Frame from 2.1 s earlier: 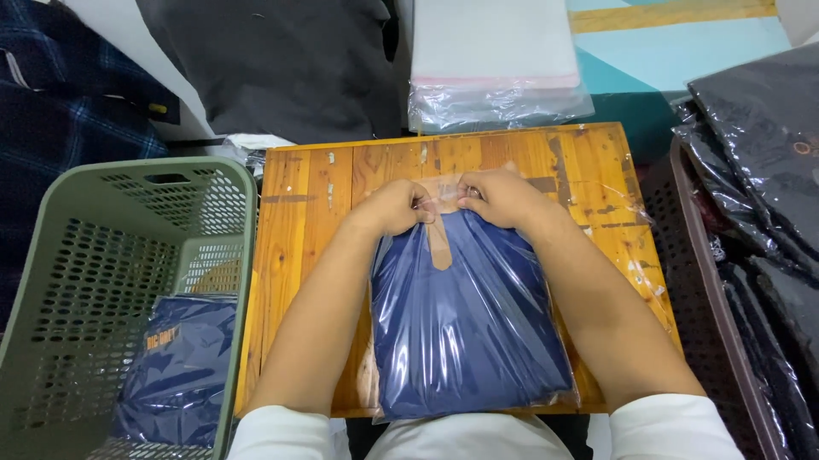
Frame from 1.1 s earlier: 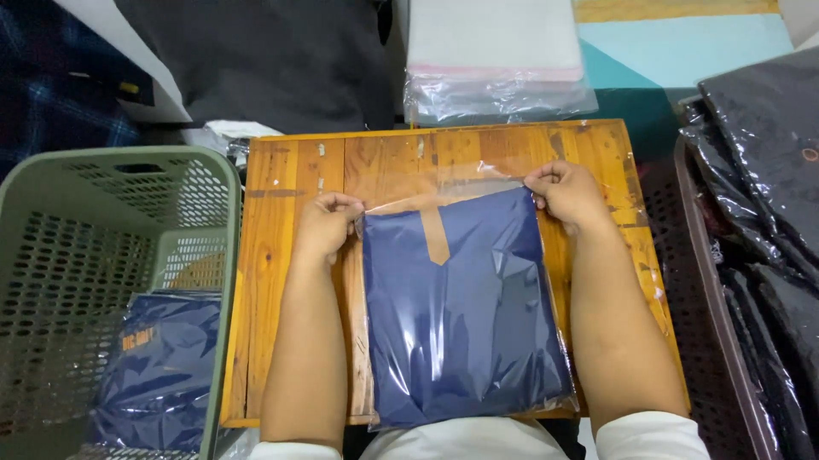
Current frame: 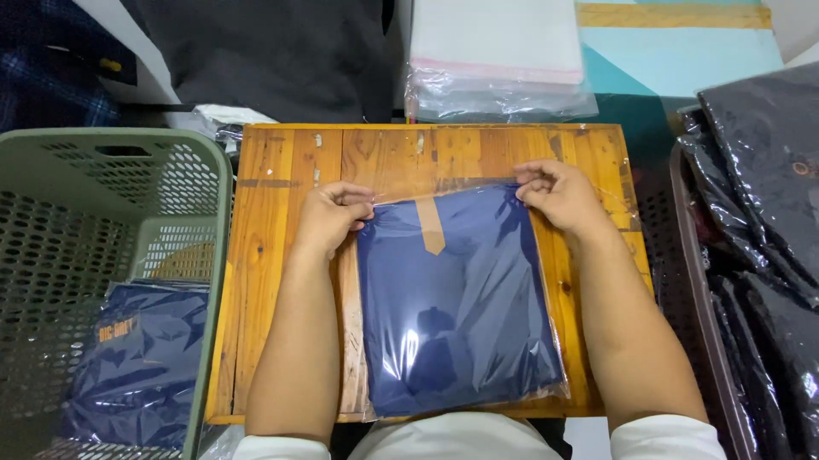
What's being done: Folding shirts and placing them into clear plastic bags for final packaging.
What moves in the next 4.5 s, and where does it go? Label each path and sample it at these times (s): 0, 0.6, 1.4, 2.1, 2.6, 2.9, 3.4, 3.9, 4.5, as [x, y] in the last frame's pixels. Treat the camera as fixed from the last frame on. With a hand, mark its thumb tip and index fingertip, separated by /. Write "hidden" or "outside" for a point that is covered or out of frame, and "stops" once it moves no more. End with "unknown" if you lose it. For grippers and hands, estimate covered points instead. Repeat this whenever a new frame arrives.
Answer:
navy shirt with tan stripe in clear bag: [457, 299] [460, 300] [463, 302] [468, 302] [466, 304] [465, 306] [464, 307] [462, 304] [433, 277]
left hand: [373, 208]/[370, 193] [365, 213]/[368, 202] [364, 237]/[368, 221] [365, 243]/[368, 228] [368, 247]/[371, 231] [365, 250]/[374, 240] [370, 222]/[380, 201] [446, 278]/[450, 238] [434, 273]/[390, 229]
right hand: [520, 199]/[521, 167] [527, 192]/[525, 182] [528, 206]/[519, 201] [531, 211]/[521, 209] [532, 216]/[521, 210] [536, 227]/[521, 211] [557, 209]/[549, 182] [450, 266]/[456, 215] [485, 255]/[499, 219]

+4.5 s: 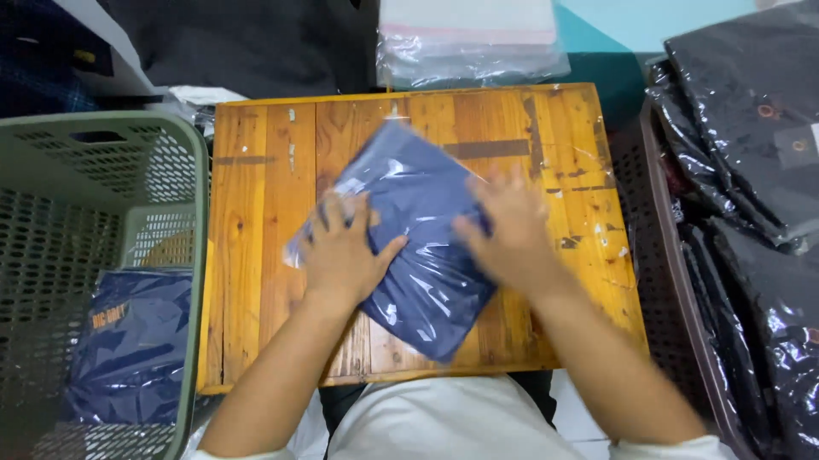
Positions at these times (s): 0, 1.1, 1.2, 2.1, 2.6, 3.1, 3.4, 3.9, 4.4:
navy shirt with tan stripe in clear bag: [403, 240] [431, 240] [431, 241] [428, 244] [428, 246] [416, 255] [421, 268] [411, 257] [403, 278]
left hand: [407, 238]/[364, 199] [425, 188]/[403, 158] [424, 188]/[403, 160] [422, 187]/[402, 160] [411, 177]/[398, 148] [307, 282]/[331, 251] [322, 279]/[334, 254] [299, 230]/[306, 254] [328, 286]/[271, 247]
right hand: [456, 218]/[467, 180] [408, 236]/[426, 182] [409, 236]/[426, 183] [406, 286]/[434, 211] [425, 272]/[439, 204] [524, 285]/[497, 272] [511, 274]/[506, 256] [536, 203]/[519, 212] [463, 249]/[483, 223]

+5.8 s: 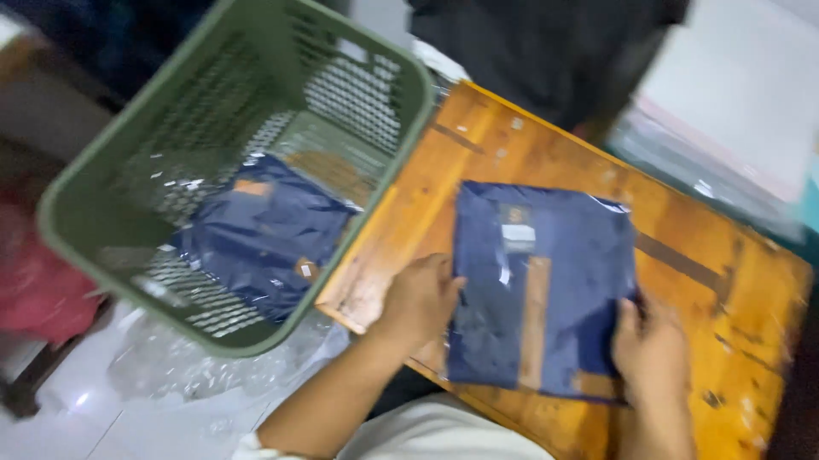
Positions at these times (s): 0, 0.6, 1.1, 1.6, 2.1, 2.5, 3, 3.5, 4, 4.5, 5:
navy shirt with tan stripe in clear bag: [543, 291] [503, 276] [178, 224] [196, 240] [240, 235] [229, 227] [248, 222] hidden hidden hidden hidden
left hand: [461, 281]/[443, 285] [448, 296]/[457, 289] [243, 285]/[236, 248] [228, 288]/[216, 278] [288, 304]/[287, 279] [310, 259]/[317, 178] [324, 266]/[340, 196] [460, 269]/[480, 223] [603, 413]/[629, 377] [632, 433]/[640, 403] outside
right hand: [627, 302]/[636, 291] [620, 260]/[632, 245] [364, 159]/[344, 138] [287, 195]/[286, 180] [311, 234]/[310, 216] [427, 303]/[425, 249] [415, 304]/[422, 261] [451, 335]/[453, 277] outside/[710, 453] outside outside

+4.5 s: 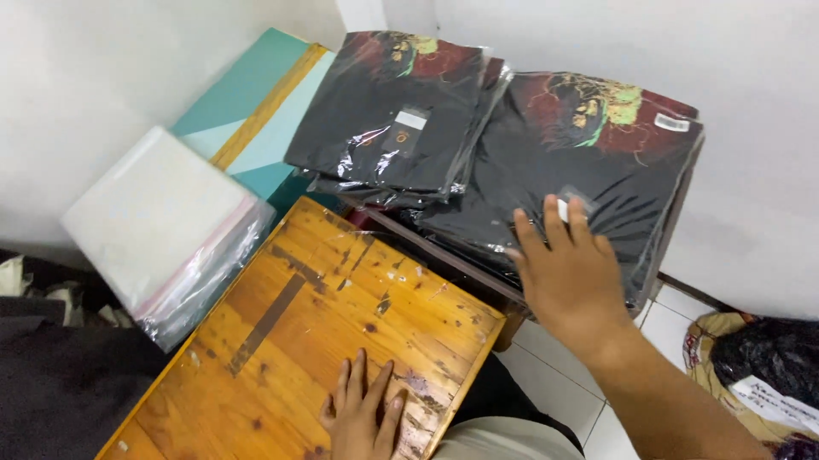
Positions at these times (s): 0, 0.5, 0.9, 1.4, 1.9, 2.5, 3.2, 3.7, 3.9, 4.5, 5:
black graphic shirt in clear bag: [582, 179] [525, 236] [380, 345] [365, 401] [353, 382] [346, 384] [283, 447] [306, 407] [311, 403] stops
left hand: [402, 392]/[393, 360] [383, 343]/[418, 336] [309, 382]/[278, 348] outside outside outside outside/[239, 449] outside outside outside [381, 442]/[365, 404]
right hand: [513, 253]/[520, 213] [456, 356]/[444, 302] [417, 349]/[411, 308] [403, 360]/[400, 303] [380, 337]/[380, 311] [359, 362]/[366, 332] outside [378, 423]/[353, 393] [392, 407]/[373, 375] [373, 390]/[376, 386] [372, 366]/[378, 367]

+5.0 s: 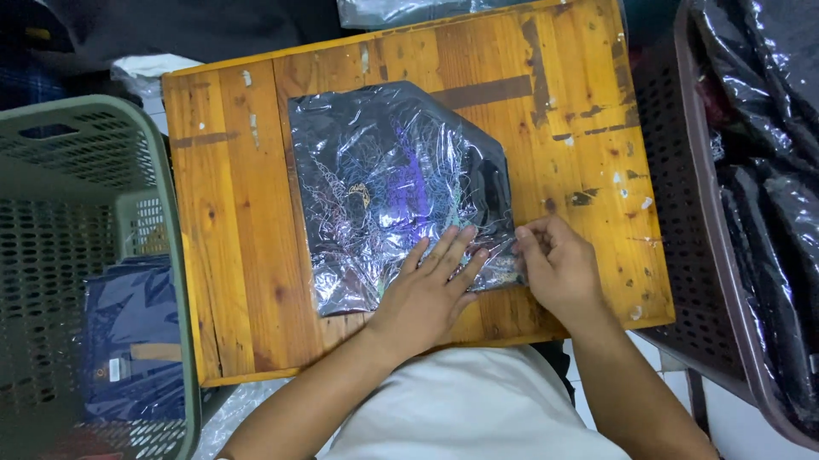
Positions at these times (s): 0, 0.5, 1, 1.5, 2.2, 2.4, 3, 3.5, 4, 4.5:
black graphic shirt in clear bag: [403, 202] [407, 204] [404, 226] [403, 227] [405, 226] [406, 227] [405, 228] [413, 218] [425, 219] [385, 221]
left hand: [475, 295]/[485, 254] [474, 274]/[474, 229] [468, 319]/[472, 268] [400, 273]/[395, 226] [373, 243]/[366, 198] [394, 180]/[386, 140] [406, 207]/[387, 155] [449, 317]/[460, 295] [369, 245]/[377, 241] [320, 324]/[310, 284]
right hand: [519, 232]/[516, 235] [506, 180]/[515, 185] [492, 124]/[490, 88] [421, 277]/[429, 219] [428, 247]/[434, 200] [407, 198]/[407, 151] [423, 192]/[436, 141] [507, 189]/[513, 168] [450, 222]/[461, 211] [466, 187]/[467, 145]

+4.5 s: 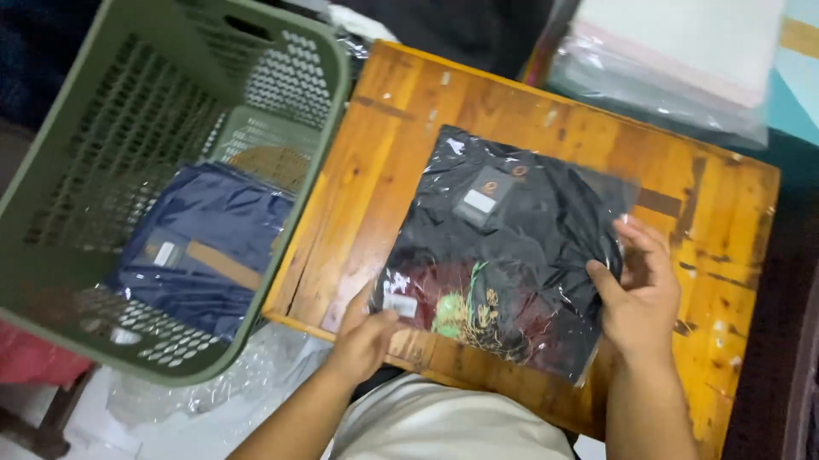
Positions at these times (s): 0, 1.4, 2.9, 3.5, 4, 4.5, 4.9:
black graphic shirt in clear bag: [505, 253] [510, 248] [554, 285] [525, 271] [544, 269] [549, 262] [552, 261]
left hand: [397, 311]/[399, 270] [438, 245]/[441, 221] unknown
right hand: [593, 262]/[617, 229] [549, 278]/[579, 240] [622, 343]/[642, 322] [623, 342]/[639, 324] [626, 327]/[629, 329] [531, 352]/[568, 296] [535, 346]/[565, 294]

